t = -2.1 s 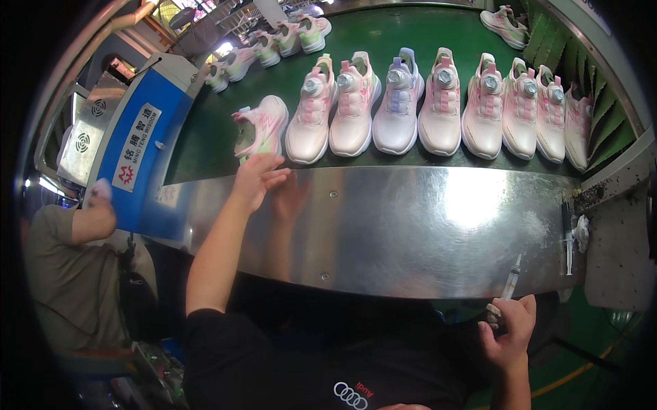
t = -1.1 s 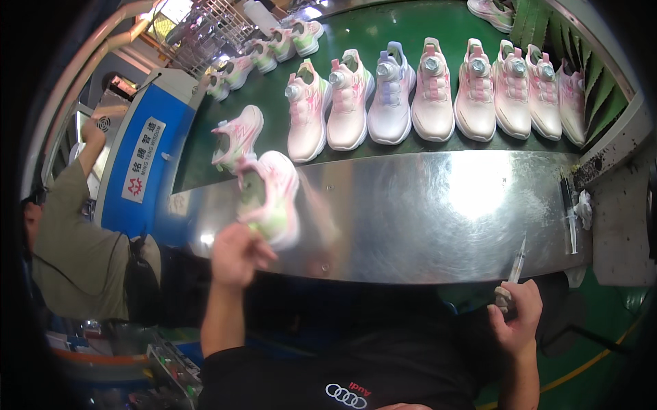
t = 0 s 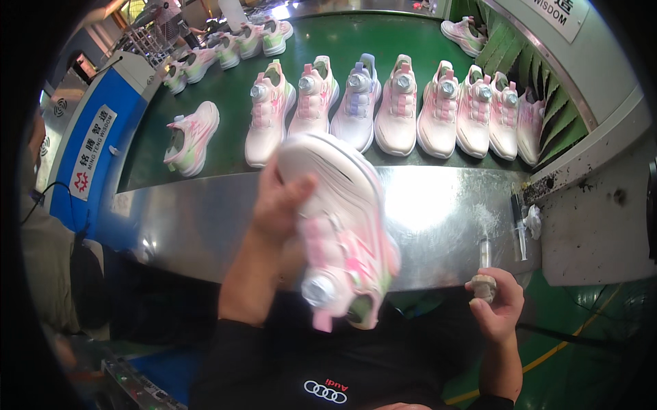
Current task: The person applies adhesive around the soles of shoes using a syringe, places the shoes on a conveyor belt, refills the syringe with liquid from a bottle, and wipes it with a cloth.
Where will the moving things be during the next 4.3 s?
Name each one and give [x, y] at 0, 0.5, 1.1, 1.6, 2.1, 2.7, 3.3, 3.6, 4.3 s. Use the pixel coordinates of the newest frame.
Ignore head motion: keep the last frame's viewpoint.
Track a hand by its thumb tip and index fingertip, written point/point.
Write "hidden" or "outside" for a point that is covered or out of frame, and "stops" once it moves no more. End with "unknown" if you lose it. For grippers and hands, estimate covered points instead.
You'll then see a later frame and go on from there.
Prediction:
pink and green sneaker: [339, 228] [328, 256] [320, 265] [317, 255] [323, 236] [324, 230] [323, 233] [304, 239] [302, 263]
clear glue syringe: [485, 264] [426, 276] [401, 282] [409, 278] [408, 272] [409, 306] [405, 307] [398, 296] [379, 294]
syringe needle tip: hidden [381, 236] [352, 246] [366, 241] [375, 239] [384, 283] [384, 280] [383, 267] [369, 266]
left hand: [308, 180]/[306, 143] [325, 256]/[322, 188] [329, 283]/[329, 206] [317, 262]/[318, 190] [292, 208]/[298, 163] [276, 164]/[315, 161] [286, 156]/[316, 156] [257, 175]/[285, 189] [254, 291]/[256, 265]
right hand: [469, 303]/[481, 272] [503, 376]/[463, 307] [495, 357]/[426, 313] [474, 354]/[426, 310] [453, 325]/[425, 297] [439, 350]/[421, 329] [423, 353]/[414, 330] [406, 343]/[404, 320] [379, 341]/[380, 319]

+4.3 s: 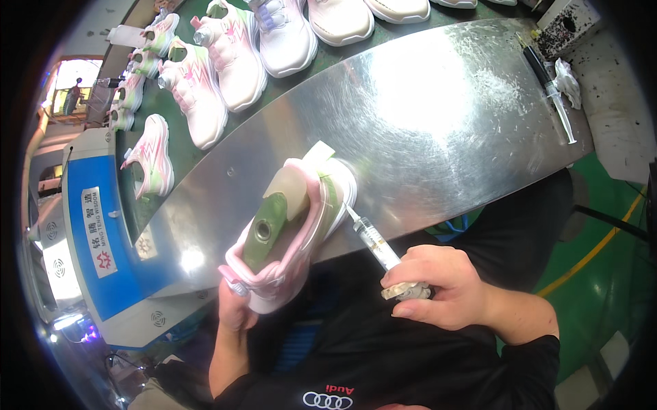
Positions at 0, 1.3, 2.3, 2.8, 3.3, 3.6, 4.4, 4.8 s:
pink and green sneaker: [291, 228] [341, 241] [345, 218] [336, 230] [176, 210] [166, 115] [190, 95] [189, 99]
clear glue syringe: [379, 247] [488, 350] [477, 317] [536, 233] [477, 95] [474, 94] [473, 98] [464, 102]
syringe needle tip: [352, 213] [469, 305] [485, 274] [547, 183] hidden hidden hidden hidden
left hand: [250, 284]/[253, 246] [391, 302]/[421, 244] [414, 261]/[458, 237] [382, 298]/[410, 251] [213, 253]/[217, 216] [177, 144]/[179, 132] [198, 129]/[202, 126] [168, 170]/[176, 165]
right hand: [394, 314]/[387, 285] outside/[474, 400] [454, 347]/[455, 345] [494, 285]/[509, 271] [460, 157]/[470, 111] [453, 160]/[463, 114] [452, 167]/[458, 123] [451, 170]/[454, 125]

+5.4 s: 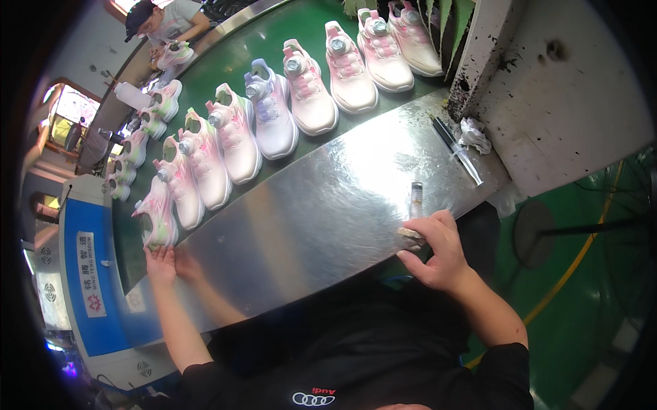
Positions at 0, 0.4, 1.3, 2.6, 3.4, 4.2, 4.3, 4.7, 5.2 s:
pink and green sneaker: [158, 213] [149, 243] [211, 274] [216, 294] [206, 295] [226, 266] [227, 265] [237, 255] [259, 253]
clear glue syringe: [416, 206] [414, 207] [412, 211] [262, 300] [262, 297] [317, 278] [323, 281] [349, 300] [357, 297]
syringe needle tip: hidden [414, 178] hidden [237, 279] [237, 271] [288, 255] [293, 260] [321, 283] [329, 279]
left hand: [142, 246]/[153, 245] [121, 260]/[125, 261] [172, 271]/[175, 265] [247, 295]/[222, 236] [237, 300]/[217, 235] [207, 253]/[218, 212] [201, 249]/[217, 211] [188, 238]/[216, 208] [191, 219]/[216, 198]
right hand: [403, 253]/[405, 225] [405, 257]/[408, 229] [408, 238]/[408, 211] outside/[268, 337] [309, 395]/[279, 330] [362, 329]/[339, 299] [366, 330]/[344, 301] [384, 347]/[365, 322] [387, 342]/[371, 320]

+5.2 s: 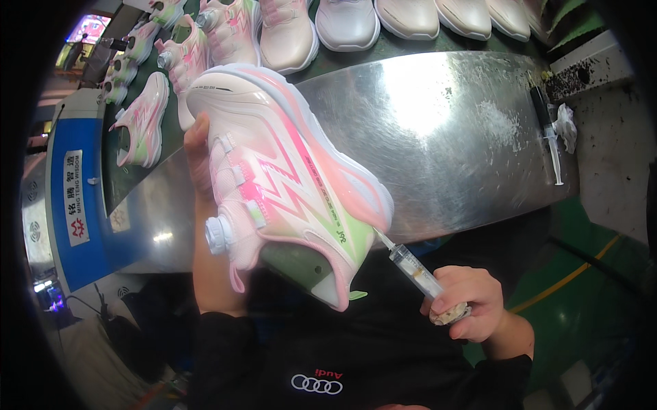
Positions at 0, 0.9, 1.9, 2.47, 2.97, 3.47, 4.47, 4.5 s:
pink and green sneaker: [291, 184] [276, 212] [307, 265] [369, 303] [368, 325] [295, 294] [135, 143] [135, 132]
clear glue syringe: [419, 274] [380, 254] [428, 354] [477, 358] [458, 344] [448, 333] [452, 153] [452, 154]
syringe needle tip: [385, 240] [359, 214] [404, 317] [471, 311] [467, 301] [459, 291] hidden hidden
left hand: [190, 120]/[234, 93] [197, 241]/[205, 220] [342, 322]/[372, 275] [397, 282]/[422, 243] [407, 284]/[431, 258] [394, 272]/[437, 252] [150, 190]/[154, 167] [150, 175]/[154, 155]
right hand: [446, 342]/[432, 310] [386, 318]/[385, 289] outside/[425, 391] outside/[459, 398] [426, 377]/[436, 374] [423, 358]/[427, 359] [432, 208]/[446, 172] [433, 208]/[446, 172]

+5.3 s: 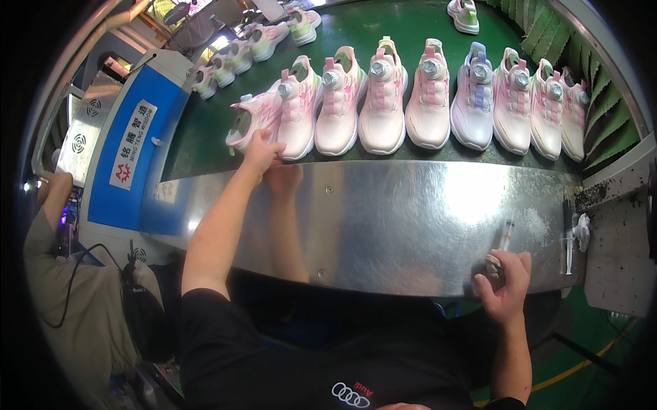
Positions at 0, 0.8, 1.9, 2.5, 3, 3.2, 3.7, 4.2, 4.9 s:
pink and green sneaker: [298, 109] [336, 120] stops
clear glue syringe: [503, 243] [510, 292] hidden [541, 221] [526, 216] [522, 215] [523, 220] [529, 221] [567, 278]
left hand: [283, 144]/[271, 135] [462, 247]/[476, 242] [492, 192]/[494, 200] [485, 127]/[486, 103] unknown
right hand: [479, 277]/[494, 256] [493, 347]/[500, 320] [490, 289]/[497, 281] [533, 237]/[543, 211] [520, 228]/[526, 208] [518, 228]/[523, 204] [516, 234]/[523, 211] [523, 236]/[529, 211] [564, 285]/[567, 268]

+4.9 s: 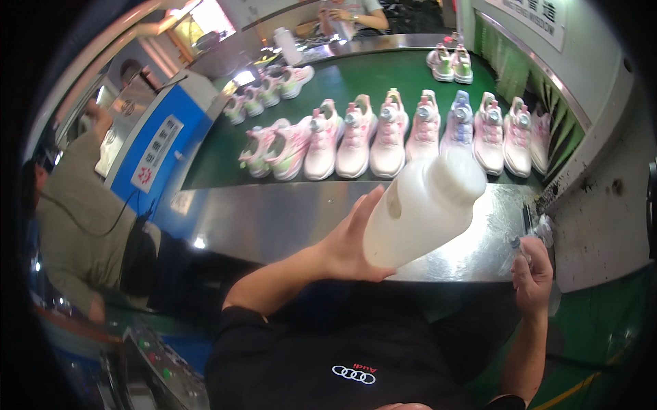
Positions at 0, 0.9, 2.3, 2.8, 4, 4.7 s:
clear glue syringe: [520, 251] [488, 254] [447, 276] [440, 278] [432, 292] [430, 295]
white plastic bottle: [421, 212] [402, 254] [377, 229] [375, 227] [385, 217] [386, 213]
left hand: [386, 268]/[372, 184] [367, 266]/[389, 226] [358, 238]/[407, 226] [354, 236]/[408, 228] [390, 219]/[435, 243] [393, 219]/[440, 248]
right hand: [519, 257]/[518, 242] [493, 268]/[503, 252] [458, 292]/[461, 291] [449, 295]/[459, 296] [442, 304]/[447, 295] [438, 305]/[436, 298]

